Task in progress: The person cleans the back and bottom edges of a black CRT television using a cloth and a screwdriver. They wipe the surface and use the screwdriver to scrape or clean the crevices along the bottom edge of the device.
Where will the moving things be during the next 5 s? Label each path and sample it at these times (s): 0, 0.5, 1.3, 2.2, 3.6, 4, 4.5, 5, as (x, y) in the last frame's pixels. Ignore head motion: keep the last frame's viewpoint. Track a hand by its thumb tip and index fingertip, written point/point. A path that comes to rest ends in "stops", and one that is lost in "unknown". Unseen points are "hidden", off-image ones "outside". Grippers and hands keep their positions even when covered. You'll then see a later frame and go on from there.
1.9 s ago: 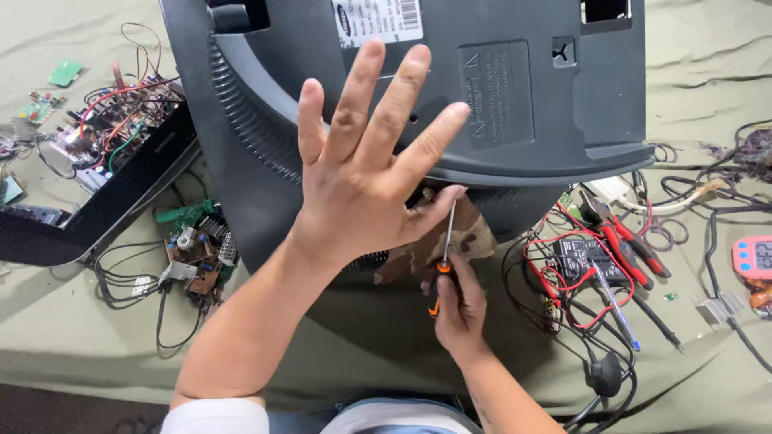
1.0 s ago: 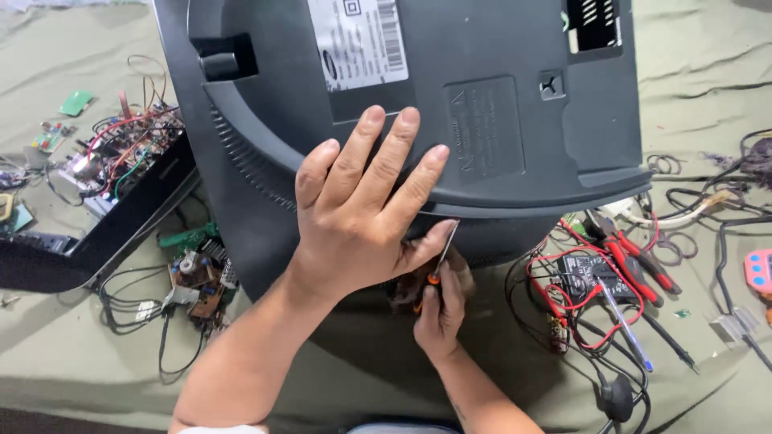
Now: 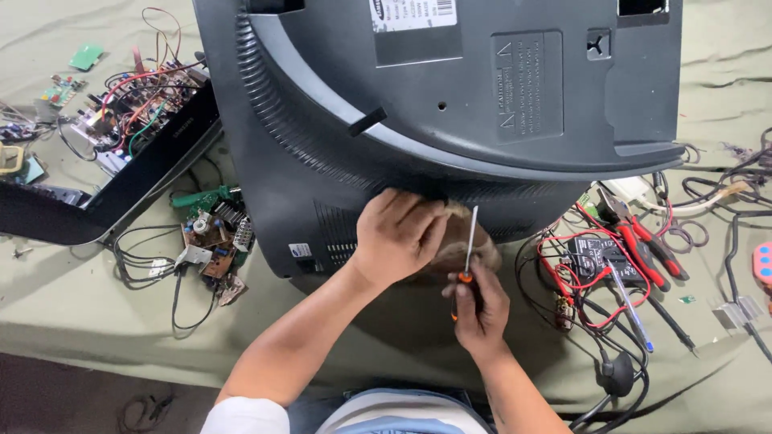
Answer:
brown camouflage cloth: (451, 245) (464, 229) (450, 222) (455, 225) (462, 225) stops
orange and black screwdriver: (466, 272) (457, 259) (440, 238) (441, 234) (447, 237) stops
left hand: (439, 213)/(443, 211) (444, 211)/(447, 208) (436, 114)/(425, 74) (429, 112)/(431, 71) (426, 112)/(429, 75) stops
right hand: (464, 289)/(474, 261) (456, 272)/(464, 243) (440, 245)/(463, 221) (439, 244)/(459, 216) (443, 243)/(464, 219) stops

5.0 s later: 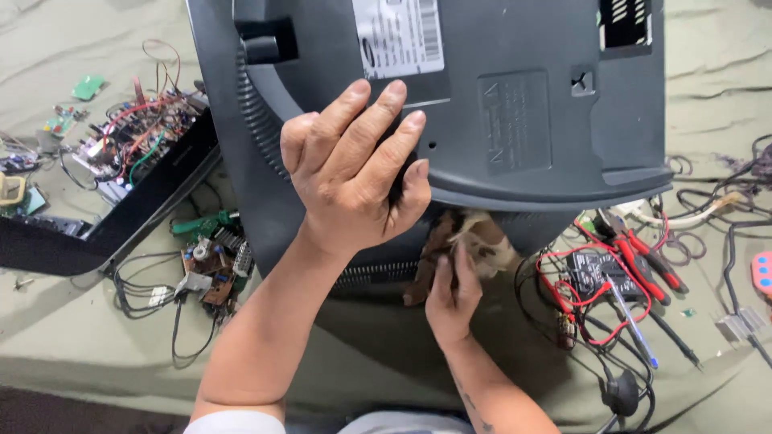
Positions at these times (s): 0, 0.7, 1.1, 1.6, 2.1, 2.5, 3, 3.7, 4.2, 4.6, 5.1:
right hand: (442, 270)/(462, 246) (450, 273)/(469, 243) (458, 270)/(478, 244) (443, 265)/(451, 242) (448, 272)/(462, 244) (449, 266)/(461, 243) (458, 261)/(471, 241) (456, 265)/(473, 243) (448, 269)/(466, 246) (447, 268)/(462, 246) (454, 271)/(471, 246)

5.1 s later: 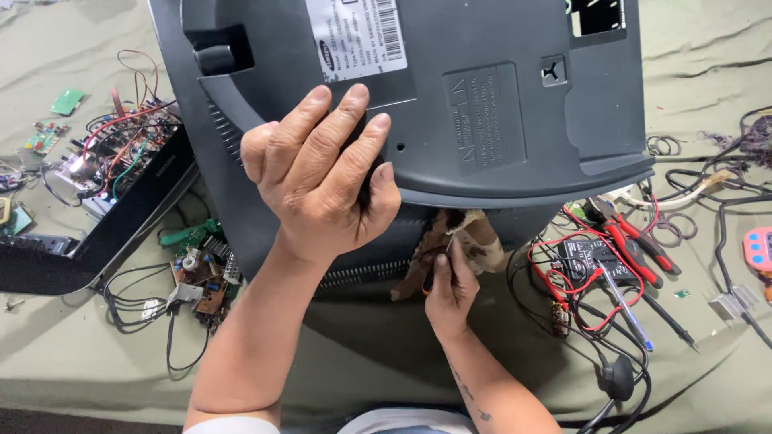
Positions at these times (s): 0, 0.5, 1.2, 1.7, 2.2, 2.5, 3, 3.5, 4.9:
brown camouflage cloth: (454, 246) (460, 245) (460, 244) (461, 248) (465, 246) (462, 246) (466, 246) (468, 246) (470, 250)

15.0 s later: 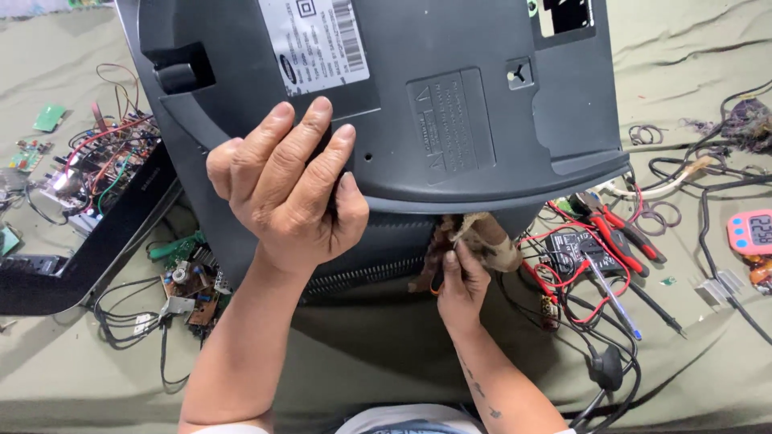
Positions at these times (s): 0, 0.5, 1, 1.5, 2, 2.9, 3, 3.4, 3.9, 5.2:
brown camouflage cloth: (470, 245) (471, 248) (472, 247) (481, 245) (472, 245) (481, 245) (479, 245) (478, 246) (476, 245) (495, 243)
orange and black screwdriver: (450, 257) (453, 257) (454, 256) (462, 254) (454, 256) (463, 253) (460, 253) (456, 255) (456, 257) (479, 251)
right hand: (450, 266)/(460, 242) (456, 259)/(460, 243) (455, 263)/(466, 242) (466, 249)/(458, 237) (455, 260)/(462, 243) (464, 256)/(472, 242) (460, 255)/(465, 239) (456, 259)/(463, 243) (456, 261)/(462, 242) (482, 246)/(492, 225)

